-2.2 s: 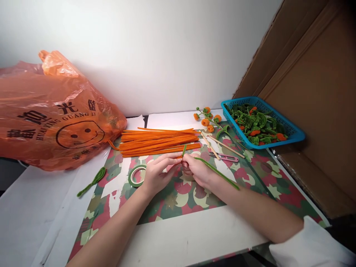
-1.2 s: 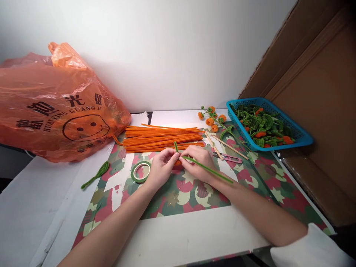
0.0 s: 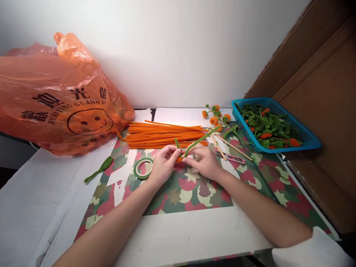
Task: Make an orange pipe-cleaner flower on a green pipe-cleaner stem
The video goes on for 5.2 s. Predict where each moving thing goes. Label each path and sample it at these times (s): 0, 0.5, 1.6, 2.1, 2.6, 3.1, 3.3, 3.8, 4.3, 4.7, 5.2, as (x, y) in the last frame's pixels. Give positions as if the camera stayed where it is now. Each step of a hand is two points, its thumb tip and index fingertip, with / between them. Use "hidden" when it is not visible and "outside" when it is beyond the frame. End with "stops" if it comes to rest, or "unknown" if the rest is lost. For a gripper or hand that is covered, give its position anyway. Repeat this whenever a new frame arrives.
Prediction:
orange pipe-cleaner flower with green stem: (181, 156) (178, 154) (180, 153) (181, 152) stops
right hand: (182, 159)/(184, 159) (187, 157)/(180, 159) (189, 153)/(187, 155) (190, 156)/(185, 162) (182, 156)/(193, 156) (183, 155)/(184, 154) (183, 155)/(181, 154) (182, 154)/(183, 158) (184, 154)/(184, 157) (184, 150)/(186, 156) (181, 154)/(182, 160)

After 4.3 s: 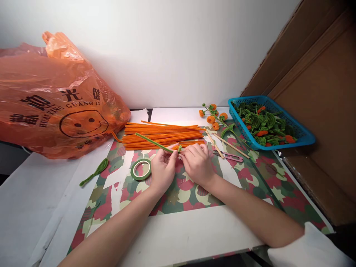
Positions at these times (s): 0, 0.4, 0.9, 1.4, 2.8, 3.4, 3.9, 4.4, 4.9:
left hand: (179, 151)/(177, 151) (177, 148)/(175, 148) (178, 149)/(173, 155) (178, 149)/(172, 154) (178, 148)/(174, 152) (184, 154)/(182, 157) (180, 154)/(180, 149) (181, 153)/(178, 153) (183, 155)/(181, 153)
right hand: (181, 154)/(181, 157) (181, 149)/(183, 156) (179, 154)/(179, 160) (182, 155)/(176, 157) (175, 154)/(177, 161) (177, 156)/(177, 156) (182, 146)/(184, 148) (182, 159)/(182, 158) (183, 154)/(181, 155)

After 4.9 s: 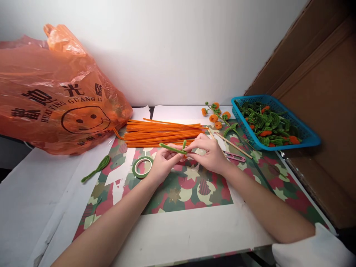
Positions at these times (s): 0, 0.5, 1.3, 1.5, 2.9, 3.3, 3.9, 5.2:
left hand: (186, 154)/(183, 151) (182, 149)/(180, 153) (180, 149)/(180, 152) (181, 150)/(180, 154) (182, 149)/(181, 151) (180, 153)/(181, 156) (177, 147)/(180, 139) (182, 151)/(180, 147)

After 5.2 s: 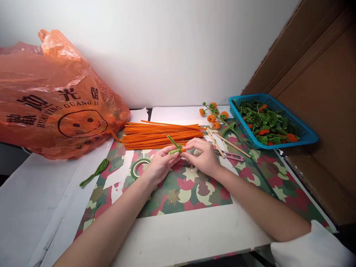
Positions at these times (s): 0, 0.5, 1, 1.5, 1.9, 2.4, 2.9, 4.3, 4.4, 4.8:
left hand: (180, 152)/(178, 148) (180, 153)/(179, 148) (181, 153)/(180, 148) (184, 156)/(184, 151) (186, 155)/(183, 151) (185, 156)/(180, 151) (178, 151)/(178, 149) (179, 151)/(174, 153) (179, 151)/(173, 153) (181, 153)/(177, 153)

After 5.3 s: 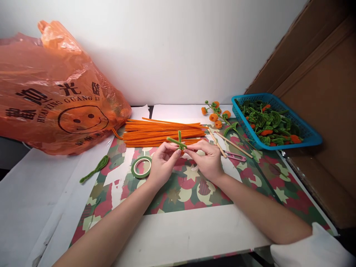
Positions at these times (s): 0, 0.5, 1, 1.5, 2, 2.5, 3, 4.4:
orange pipe-cleaner flower with green stem: (181, 146) (182, 149) (179, 149) (177, 148) (179, 149) (181, 154) stops
left hand: (182, 150)/(177, 152) (184, 151)/(181, 153) (179, 147)/(176, 154) (177, 145)/(172, 153) (179, 147)/(175, 155) (181, 158)/(182, 164) (179, 146)/(173, 152) (185, 155)/(183, 147)
right hand: (185, 149)/(185, 150) (187, 150)/(182, 153) (181, 151)/(185, 149) (184, 147)/(187, 144) (184, 150)/(184, 155) (179, 153)/(183, 156) (186, 151)/(185, 152) (184, 151)/(186, 155)

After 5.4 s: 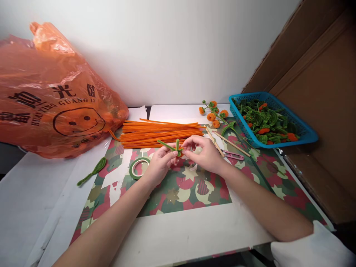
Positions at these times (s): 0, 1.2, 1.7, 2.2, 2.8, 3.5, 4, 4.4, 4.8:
left hand: (179, 152)/(180, 147) (179, 152)/(176, 148) (181, 152)/(179, 151) (182, 153)/(177, 153) (179, 147)/(176, 149) (182, 154)/(176, 156) (183, 154)/(178, 157) (177, 148)/(173, 153) (180, 150)/(177, 154)
right hand: (183, 151)/(182, 150) (181, 150)/(184, 153) (179, 150)/(182, 149) (180, 150)/(182, 150) (182, 153)/(184, 157) (183, 154)/(184, 160) (183, 153)/(190, 159) (182, 152)/(184, 157) (182, 150)/(185, 157)

